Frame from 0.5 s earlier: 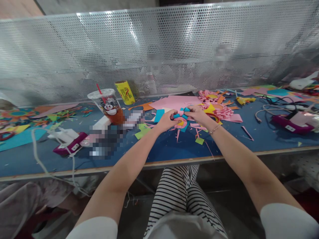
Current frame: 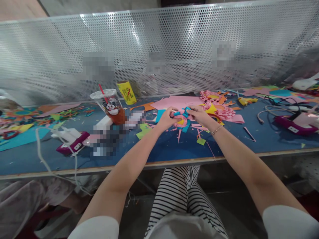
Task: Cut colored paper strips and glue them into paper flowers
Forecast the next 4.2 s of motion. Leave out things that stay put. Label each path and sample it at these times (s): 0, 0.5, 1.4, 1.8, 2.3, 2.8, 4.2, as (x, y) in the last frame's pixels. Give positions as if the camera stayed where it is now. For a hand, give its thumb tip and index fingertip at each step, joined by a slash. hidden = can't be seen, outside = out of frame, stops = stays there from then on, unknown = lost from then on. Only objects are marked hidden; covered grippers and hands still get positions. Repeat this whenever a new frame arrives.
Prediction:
left hand: (179, 120)/(178, 112) (177, 119)/(177, 112) (180, 117)/(176, 114) (180, 119)/(176, 108) (177, 116)/(174, 106) (177, 118)/(178, 107) (178, 119)/(179, 110)

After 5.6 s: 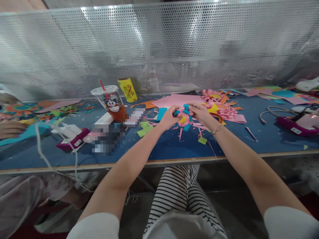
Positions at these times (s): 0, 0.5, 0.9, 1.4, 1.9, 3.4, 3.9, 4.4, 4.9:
right hand: (188, 108)/(186, 106) (187, 111)/(188, 111) (188, 109)/(191, 112) (188, 109)/(192, 111) (190, 108)/(192, 110) (188, 110)/(191, 111) (187, 110)/(188, 109) stops

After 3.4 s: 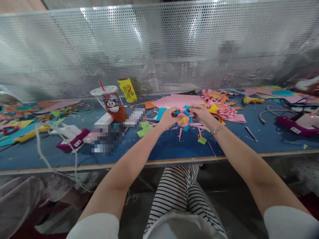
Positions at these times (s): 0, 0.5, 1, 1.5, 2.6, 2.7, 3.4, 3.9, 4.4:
pink and blue paper flower: (183, 119) (182, 119) (183, 118) (181, 117) (180, 115) (180, 114) (177, 113) (176, 111) (177, 110)
blue paper strip: (187, 108) (187, 108) (188, 106) (188, 107) (188, 107) (188, 107) (192, 107) (195, 106) (194, 110)
left hand: (181, 118)/(181, 114) (180, 115)/(178, 109) (181, 117)/(179, 109) (179, 115)/(178, 109) (177, 113)/(174, 106) (177, 113)/(174, 106) (175, 113)/(171, 106) stops
right hand: (188, 110)/(191, 111) (187, 110)/(188, 109) (188, 108)/(188, 107) (188, 110)/(187, 108) (189, 108)/(188, 107) (189, 108)/(189, 106) (194, 107)/(196, 104) (194, 109)/(193, 103) (196, 107)/(194, 106)

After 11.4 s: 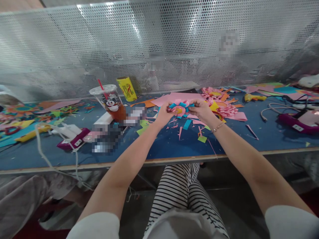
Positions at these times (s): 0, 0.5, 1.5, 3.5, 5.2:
pink and blue paper flower: (179, 110) (180, 111) (174, 120) stops
blue paper strip: (190, 106) (185, 103) (192, 100) (165, 91) (174, 99)
yellow-handled scissors: (217, 116) (217, 116) hidden (196, 109) (190, 109)
left hand: (177, 111)/(175, 108) (172, 110)/(177, 112) (171, 113)/(176, 112) (158, 100)/(155, 103) (170, 102)/(167, 105)
right hand: (188, 109)/(191, 105) (193, 107)/(193, 107) (194, 102)/(196, 99) (191, 111)/(195, 110) (185, 112)/(187, 115)

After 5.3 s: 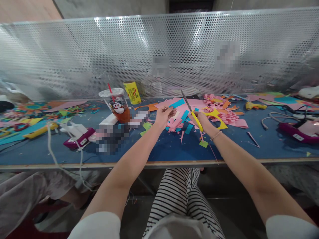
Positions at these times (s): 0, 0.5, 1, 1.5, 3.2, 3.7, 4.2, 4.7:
blue paper strip: (177, 104) (177, 104) (185, 111) (186, 115) (177, 111) (176, 112) (179, 113) (179, 113)
yellow-handled scissors: (192, 114) (206, 119) stops
yellow hot glue gun: (255, 106) (255, 106) (255, 106) (255, 106) (238, 75) (207, 111) (203, 113) (203, 113)
left hand: (174, 107)/(171, 109) (175, 109)/(172, 110) (187, 117)/(180, 115) (185, 116)/(182, 114) (179, 112)/(176, 114) stops
right hand: (189, 115)/(190, 119) (201, 114)/(204, 109) (187, 114)/(187, 109) (189, 116)/(183, 116) (232, 92)/(233, 86) (202, 116)/(207, 120) (200, 119)/(205, 122) (201, 119)/(205, 122)

